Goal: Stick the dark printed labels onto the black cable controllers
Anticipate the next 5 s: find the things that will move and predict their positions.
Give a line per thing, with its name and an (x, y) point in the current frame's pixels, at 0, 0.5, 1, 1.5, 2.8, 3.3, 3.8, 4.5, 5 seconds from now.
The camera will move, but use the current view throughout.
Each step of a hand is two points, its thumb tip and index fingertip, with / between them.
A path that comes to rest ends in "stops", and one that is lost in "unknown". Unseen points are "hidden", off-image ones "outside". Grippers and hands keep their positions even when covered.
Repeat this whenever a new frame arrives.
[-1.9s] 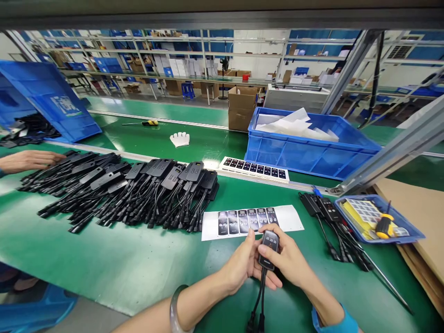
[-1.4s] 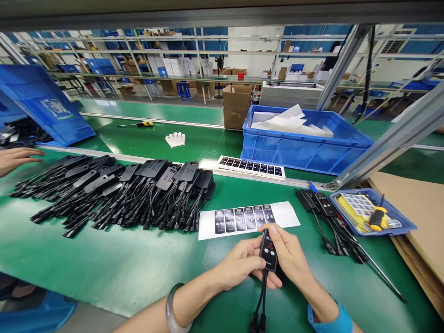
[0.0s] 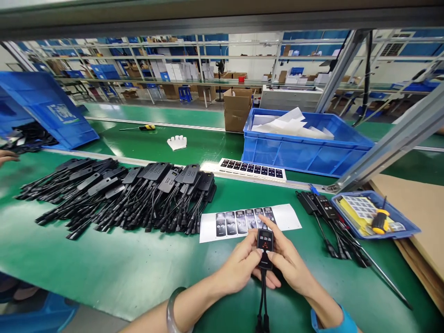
black cable controller: (265, 248) (262, 239) (267, 223) (300, 204) stops
black cable controller: hidden hidden hidden hidden hidden (188, 175) (256, 229) (267, 242) (268, 243)
dark printed label: (270, 216) (270, 216) (270, 216) (270, 216) (278, 219) (284, 215) (282, 229) (269, 242) (269, 243)
left hand: (269, 246)/(270, 239) (263, 241)/(267, 230) (267, 251)/(266, 219) (251, 257)/(262, 246) (248, 248)/(257, 246) (190, 181)/(180, 164) (265, 237)/(260, 227) (274, 262)/(271, 236) (276, 259)/(274, 237)
right hand: (268, 251)/(260, 217) (264, 245)/(265, 212) (271, 229)/(265, 213) (279, 217)/(272, 214) (289, 211)/(286, 213) (298, 214)/(296, 214) (292, 220)/(291, 222) (272, 230)/(275, 232) (272, 230)/(275, 233)

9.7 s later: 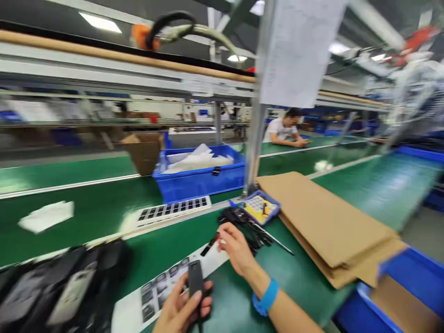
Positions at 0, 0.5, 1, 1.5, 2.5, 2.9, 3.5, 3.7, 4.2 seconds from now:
black cable controller: (196, 279) (196, 285) (195, 286) (195, 286) (196, 287) (196, 289) (186, 282) (186, 284) (212, 239)
dark printed label: (208, 247) (196, 283) (195, 285) (196, 285) (198, 285) (197, 288) (186, 282) (186, 283) (212, 239)
left hand: (202, 293)/(191, 273) (202, 308)/(202, 274) (203, 309)/(202, 275) (205, 302)/(204, 274) (205, 302)/(205, 273) (193, 288)/(203, 276) (183, 277)/(192, 268) (189, 278)/(194, 270) (190, 290)/(192, 270)
right hand: (220, 233)/(220, 234) (196, 261)/(203, 266) (195, 267)/(201, 272) (196, 268)/(200, 269) (199, 267)/(200, 263) (197, 270)/(198, 260) (192, 280)/(187, 262) (192, 279)/(185, 267) (213, 245)/(210, 232)

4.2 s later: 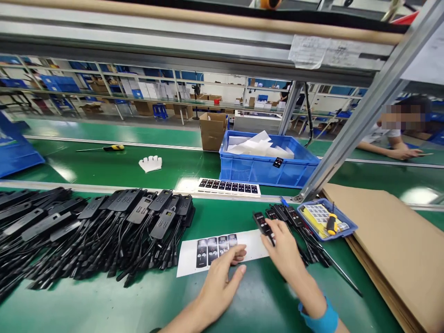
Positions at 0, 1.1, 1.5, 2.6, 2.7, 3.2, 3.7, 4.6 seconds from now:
black cable controller: (264, 228) hidden hidden (274, 217) stops
black cable controller: (163, 223) (163, 223) (175, 216) (247, 260) (247, 260) (247, 262) (247, 262) (239, 257)
dark printed label: (264, 228) hidden hidden (274, 217) stops
dark printed label: (232, 241) (245, 234) (247, 242) (245, 257) (246, 257) (246, 258) (246, 259) (239, 254)
white label backing sheet: (223, 251) (224, 243) stops
left hand: (242, 263)/(244, 247) (199, 239)/(208, 225) (179, 219)/(168, 207) (253, 280)/(247, 254) (253, 278)/(247, 253) (253, 275)/(246, 254) (253, 277)/(247, 255) (242, 252)/(239, 250)
right hand: (264, 233)/(262, 220) (259, 232)/(258, 233) (261, 234)/(258, 235) (250, 245)/(251, 248) (249, 245)/(250, 248) (249, 246)/(250, 248) (249, 246)/(251, 244) (241, 252)/(235, 234)

